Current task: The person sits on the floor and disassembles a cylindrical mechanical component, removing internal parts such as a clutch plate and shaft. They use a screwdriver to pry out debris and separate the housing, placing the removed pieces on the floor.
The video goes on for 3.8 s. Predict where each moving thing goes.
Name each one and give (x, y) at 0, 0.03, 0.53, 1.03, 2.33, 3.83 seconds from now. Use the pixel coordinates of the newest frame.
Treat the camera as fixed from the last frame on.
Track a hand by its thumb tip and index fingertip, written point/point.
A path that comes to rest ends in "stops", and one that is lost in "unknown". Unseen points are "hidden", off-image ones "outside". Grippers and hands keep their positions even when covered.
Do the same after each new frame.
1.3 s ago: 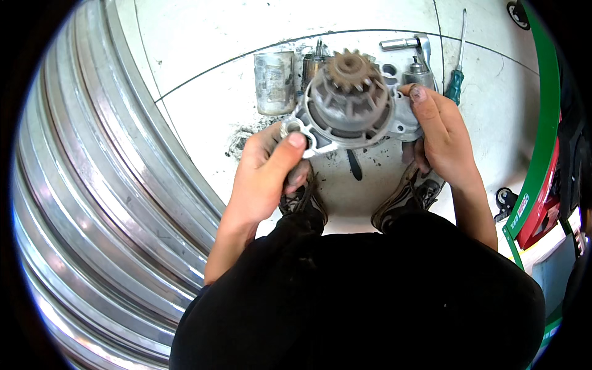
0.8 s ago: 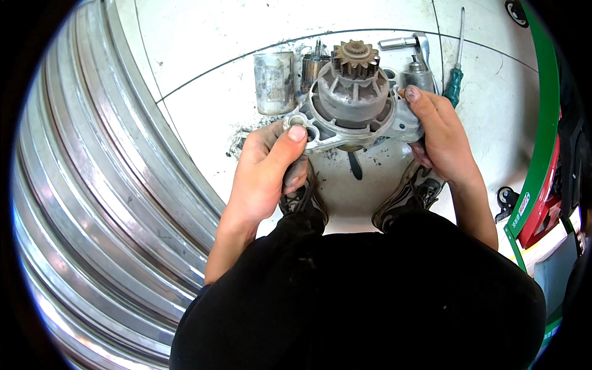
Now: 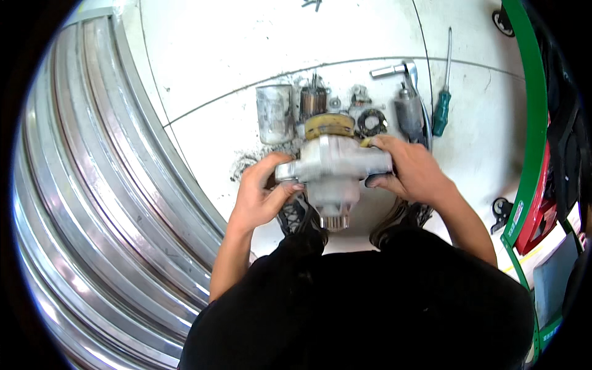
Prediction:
starter motor drive housing with pinion gear: (333, 166) (333, 175) (334, 197) (314, 195) (371, 185) (396, 205)
left hand: (299, 188)/(289, 167) (301, 189)/(289, 164) (333, 240)/(322, 149) (331, 236)/(296, 160) (353, 228)/(313, 193) (366, 262)/(386, 217)
right hand: (370, 179)/(371, 141) (374, 177)/(372, 140) (374, 186)/(384, 179) (361, 245)/(353, 142) (432, 174)/(380, 139) (436, 198)/(374, 126)

